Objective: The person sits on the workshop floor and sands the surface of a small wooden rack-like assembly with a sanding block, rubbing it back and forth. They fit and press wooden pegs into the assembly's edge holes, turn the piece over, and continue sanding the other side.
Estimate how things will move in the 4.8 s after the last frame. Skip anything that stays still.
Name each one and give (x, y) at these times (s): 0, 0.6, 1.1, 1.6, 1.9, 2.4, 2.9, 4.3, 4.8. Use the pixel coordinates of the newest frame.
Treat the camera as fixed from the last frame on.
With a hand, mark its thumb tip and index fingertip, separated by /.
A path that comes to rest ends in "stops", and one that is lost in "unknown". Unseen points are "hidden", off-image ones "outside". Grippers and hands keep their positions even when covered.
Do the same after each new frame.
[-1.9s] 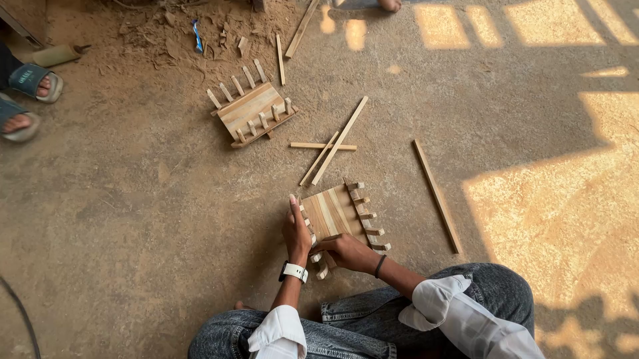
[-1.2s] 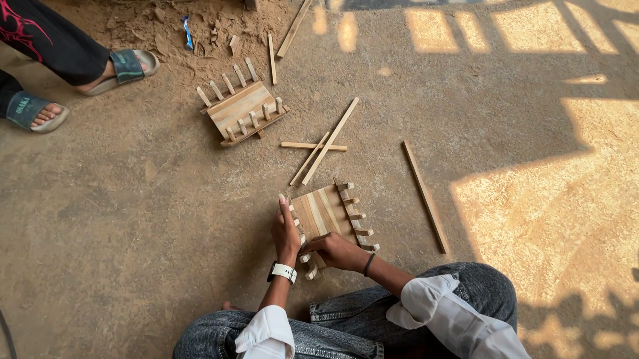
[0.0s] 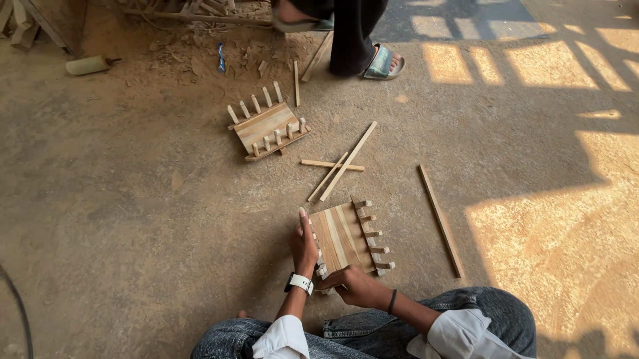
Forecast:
left hand: (302, 212)/(307, 239) (300, 212)/(304, 240) (301, 213)/(305, 240) (300, 213)/(305, 241) (300, 213)/(306, 241) (299, 213)/(306, 240) (299, 212)/(304, 217) (298, 213)/(305, 241) (299, 213)/(305, 241)

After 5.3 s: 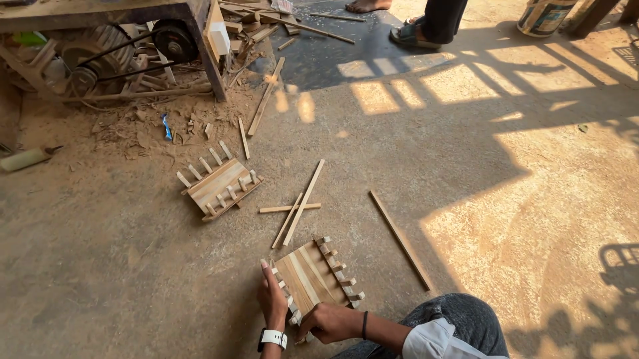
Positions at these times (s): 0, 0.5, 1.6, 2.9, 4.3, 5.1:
small flat sanding block: (303, 334) (303, 329) (306, 327) (304, 329) (303, 331) (339, 285)
left hand: (264, 262)/(285, 282) (266, 262)/(280, 287) (267, 261)/(280, 289) (267, 262)/(279, 289) (266, 259)/(275, 288) (278, 260)/(254, 267)
right hand: (317, 330)/(298, 342) (316, 323)/(300, 336) (319, 320)/(305, 332) (313, 327)/(306, 333) (313, 326)/(301, 334) (350, 282)/(334, 291)

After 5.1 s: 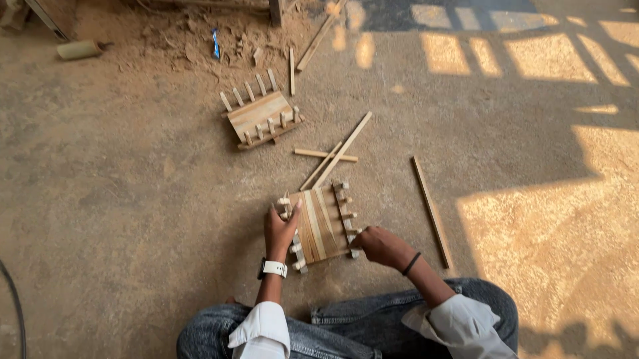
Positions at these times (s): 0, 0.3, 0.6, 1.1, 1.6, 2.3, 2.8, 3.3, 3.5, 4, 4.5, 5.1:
small flat sanding block: (354, 242) (358, 244) (358, 246) (360, 249) (351, 261) (347, 261) (346, 262) (350, 265) (345, 263) (354, 265) (376, 240) (352, 252)
left hand: (301, 204)/(276, 205) (338, 263)/(329, 219) (326, 248)/(331, 226) (325, 244)/(331, 226) (300, 243)/(320, 211) (318, 268)/(320, 211) stops
right hand: (366, 242)/(348, 246) (363, 244)/(351, 245) (369, 245)/(353, 245) (366, 245)/(350, 249) (359, 259)/(345, 259) (360, 262)/(339, 258) (358, 263)/(338, 263) (359, 268)/(337, 266) (362, 268)/(337, 262) (366, 269)/(344, 266) (379, 242)/(366, 235) (358, 256)/(345, 252)

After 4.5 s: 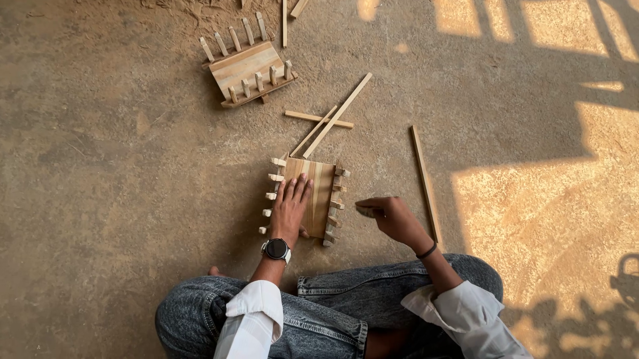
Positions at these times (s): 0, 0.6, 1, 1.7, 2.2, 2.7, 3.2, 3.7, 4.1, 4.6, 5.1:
small flat sanding block: (365, 210) (340, 221) (343, 222) (350, 218) (339, 216) (338, 217) (337, 218) (337, 215) (346, 189) (338, 198) (343, 202)
right hand: (369, 213)/(356, 206) (347, 226)/(333, 221) (351, 225)/(332, 222) (355, 218)/(338, 213) (341, 222)/(331, 215) (343, 220)/(330, 215) (342, 220)/(329, 215) (349, 220)/(332, 215) (354, 197)/(347, 189) (347, 204)/(332, 197) (349, 206)/(332, 199)

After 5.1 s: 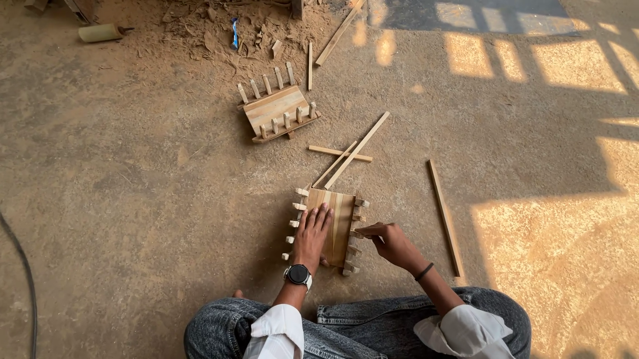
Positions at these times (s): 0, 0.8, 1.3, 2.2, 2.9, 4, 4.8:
small flat sanding block: (362, 233) (356, 234) (356, 233) (359, 234) (362, 219) (378, 217) (376, 202)
right hand: (368, 237)/(352, 230) (364, 236)/(347, 231) (369, 239)/(352, 231) (365, 236)/(350, 232) (363, 221)/(356, 214) (380, 215)/(371, 210) (373, 210)/(372, 199)

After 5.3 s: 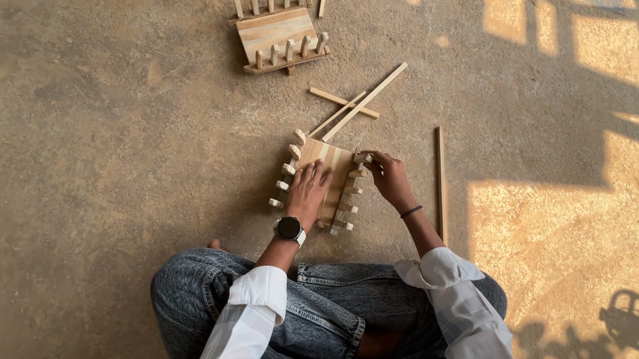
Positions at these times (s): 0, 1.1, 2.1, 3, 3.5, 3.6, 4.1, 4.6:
small flat sanding block: (362, 157) (362, 153) (362, 161) (364, 154) (367, 147) (371, 145) (366, 152) (365, 156)
left hand: (310, 210)/(330, 166) (339, 181)/(347, 156) (337, 181)/(348, 157) (337, 179)/(348, 157) (351, 168)/(359, 143) (352, 168)/(361, 143) (341, 175)/(351, 154) (340, 176)/(349, 153)
right hand: (367, 164)/(362, 153) (366, 163)/(362, 155) (366, 167)/(361, 161) (366, 158)/(361, 148) (370, 150)/(365, 142) (371, 150)/(364, 141) (370, 156)/(362, 146) (368, 157)/(363, 148)

